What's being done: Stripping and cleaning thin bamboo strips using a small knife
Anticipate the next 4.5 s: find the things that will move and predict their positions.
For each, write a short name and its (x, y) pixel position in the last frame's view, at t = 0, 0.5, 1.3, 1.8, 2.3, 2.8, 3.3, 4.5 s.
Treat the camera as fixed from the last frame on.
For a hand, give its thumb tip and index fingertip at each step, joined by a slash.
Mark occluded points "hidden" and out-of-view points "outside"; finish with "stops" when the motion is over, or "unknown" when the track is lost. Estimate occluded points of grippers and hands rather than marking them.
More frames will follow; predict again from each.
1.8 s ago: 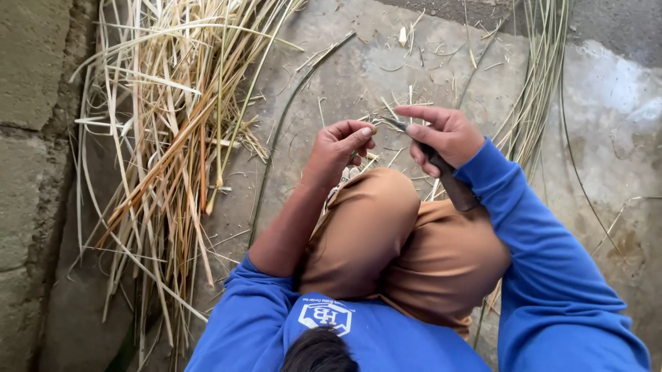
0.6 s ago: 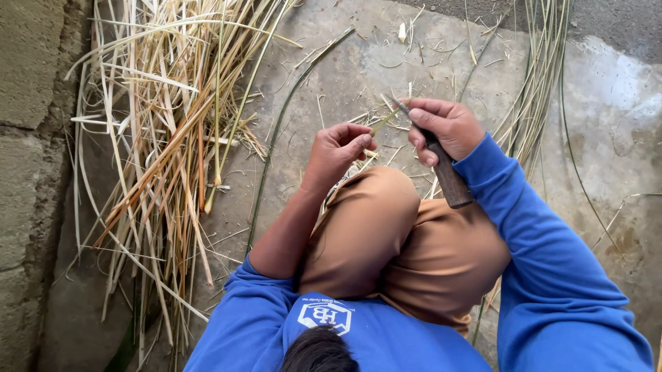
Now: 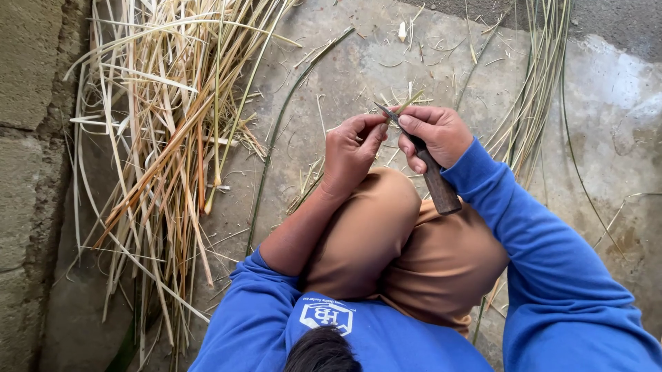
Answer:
small knife with dark wooden handle: (423, 157) (420, 157) (453, 148) (405, 181) (383, 176) stops
long thin green bamboo strip: (379, 128) (376, 129) (365, 115) (322, 139) (339, 135) (348, 136) (350, 140) (339, 132)
left hand: (385, 127)/(387, 120) (382, 130)/(384, 123) (364, 116)/(371, 106) (324, 78)/(327, 70) (341, 88)/(353, 74) (358, 91)/(364, 74) (356, 94)/(365, 73) (349, 80)/(370, 78)
right hand: (405, 118)/(396, 109) (400, 119)/(392, 113) (437, 122)/(431, 108) (399, 182)/(401, 169) (384, 81)/(373, 69) (371, 55)/(378, 40) (380, 76)/(391, 64) (388, 96)/(398, 88)

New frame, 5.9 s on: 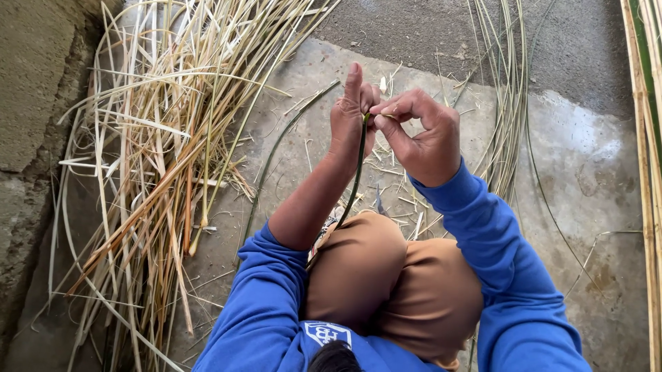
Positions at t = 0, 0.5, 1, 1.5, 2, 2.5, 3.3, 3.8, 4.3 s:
long thin green bamboo strip: (360, 163) (359, 161) (354, 151) (379, 153) (374, 162) (371, 163) (365, 164) stops
left hand: (352, 72)/(356, 110) (348, 63)/(349, 102) (361, 85)/(370, 112) (351, 53)/(365, 88) (330, 65)/(349, 91) (326, 79)/(344, 97) (330, 81)/(352, 105) (311, 102)/(328, 125) (301, 98)/(320, 122)
right hand: (379, 122)/(389, 120) (367, 127)/(373, 117) (384, 130)/(393, 113) (380, 99)/(385, 84) (374, 99)/(378, 89) (367, 114)/(375, 106) (366, 126)/(372, 118) (365, 124)/(371, 114) (360, 141)/(360, 133)

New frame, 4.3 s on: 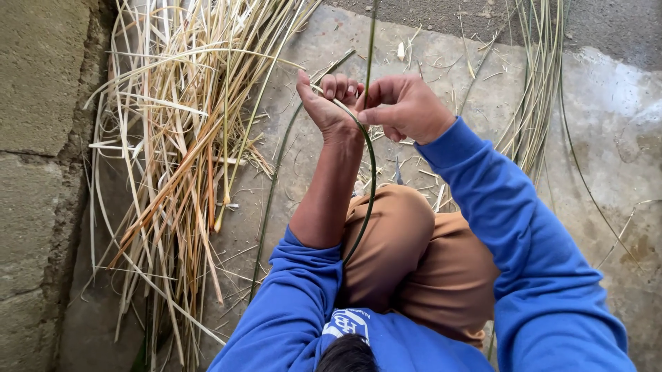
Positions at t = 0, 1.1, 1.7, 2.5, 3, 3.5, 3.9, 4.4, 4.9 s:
small knife with dark wooden handle: (398, 175) (398, 175) (398, 175) (398, 175) (398, 175) (398, 175) (398, 175) (398, 175) (395, 156)
long thin green bamboo strip: (370, 147) (339, 195) (330, 216) (317, 181) (333, 164) (331, 164) (330, 158) (324, 115) (331, 99)
left hand: (299, 73)/(321, 100) (283, 145)/(297, 158) (278, 159)/(291, 171) (313, 112)/(327, 125) (326, 64)/(340, 72) (333, 150)/(340, 143) (331, 150)/(333, 143) (327, 117)/(323, 107) (333, 99)/(333, 92)
right hand: (364, 119)/(364, 111) (325, 160)/(328, 153) (341, 187)/(338, 183) (351, 157)/(356, 155) (335, 154)/(330, 154) (361, 106)/(357, 104) (432, 115)/(431, 114) (409, 186)/(410, 183) (396, 180)/(403, 174)

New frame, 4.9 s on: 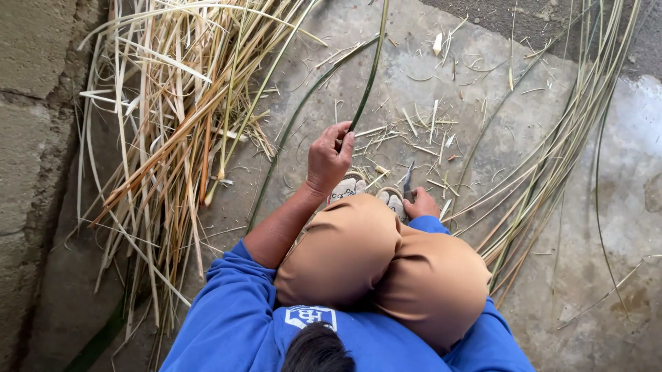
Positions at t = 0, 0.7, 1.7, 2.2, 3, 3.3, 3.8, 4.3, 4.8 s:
small knife with dark wooden handle: (408, 190) (421, 190) (392, 196) (395, 203) (443, 177) (421, 201) (388, 238) (375, 237) (478, 199)
long thin green bamboo strip: (349, 132) (344, 153) (382, 152) (385, 154) (351, 172) (346, 171) (367, 167) (374, 171) (369, 183)
left hand: (351, 133)/(352, 125) (351, 126)/(364, 122) (385, 147)/(393, 151) (383, 149)/(389, 162) (355, 161)/(364, 166) (353, 158)/(367, 157) (368, 165)/(379, 161) (374, 172)/(382, 168) (365, 186)/(372, 184)
right hand: (405, 202)/(414, 197) (426, 151)/(429, 149) (403, 150)/(417, 159) (402, 159)/(415, 169) (458, 143)/(454, 166) (441, 154)/(438, 164) (408, 175)/(402, 149) (396, 180)/(392, 160) (493, 135)/(497, 123)

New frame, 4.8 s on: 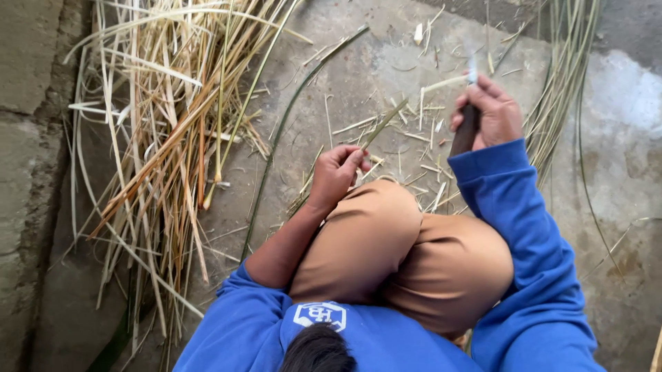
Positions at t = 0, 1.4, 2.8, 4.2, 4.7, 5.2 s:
small knife with dark wooden handle: (469, 109) (403, 142) (448, 121) (413, 143) (450, 112) (429, 132)
long thin green bamboo strip: (362, 150) (373, 135) (369, 139) (380, 132) (380, 151) (380, 139)
left hand: (358, 153)/(365, 151) (371, 128)/(374, 132) (366, 138)/(373, 136) (380, 135)/(382, 126) (378, 153)/(385, 146) (375, 137)/(383, 132)
right hand: (469, 86)/(470, 76) (400, 138)/(393, 112) (444, 103)/(445, 77) (409, 138)/(403, 118) (450, 92)/(446, 73) (426, 124)/(422, 104)

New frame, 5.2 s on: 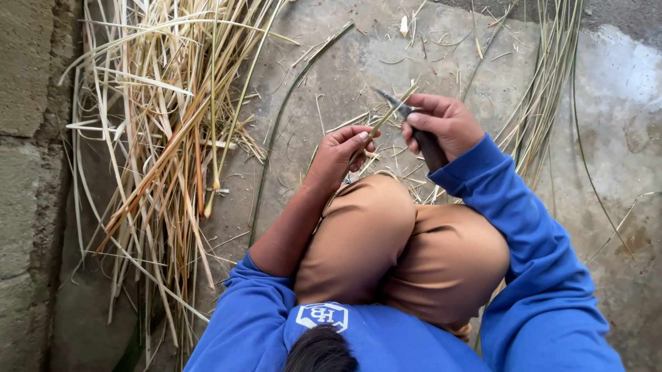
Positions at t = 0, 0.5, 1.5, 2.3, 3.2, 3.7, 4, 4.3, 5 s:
small knife with dark wooden handle: (417, 126) (407, 134) (418, 123) (408, 137) (421, 130) (450, 101) (419, 131) (411, 134) (427, 121)
left hand: (363, 134)/(371, 128) (376, 131)/(380, 123) (368, 134)/(374, 131) (376, 129)/(378, 121) (375, 136)/(377, 130) (371, 149)/(377, 145) (366, 129)/(372, 127) (368, 126)/(374, 124) (370, 133)/(375, 130)
right hand: (413, 118)/(408, 98) (400, 124)/(394, 111) (410, 111)/(409, 97) (401, 129)/(393, 114) (413, 119)/(408, 99) (447, 88)/(438, 73) (413, 124)/(407, 98) (405, 125)/(396, 108) (420, 109)/(416, 93)

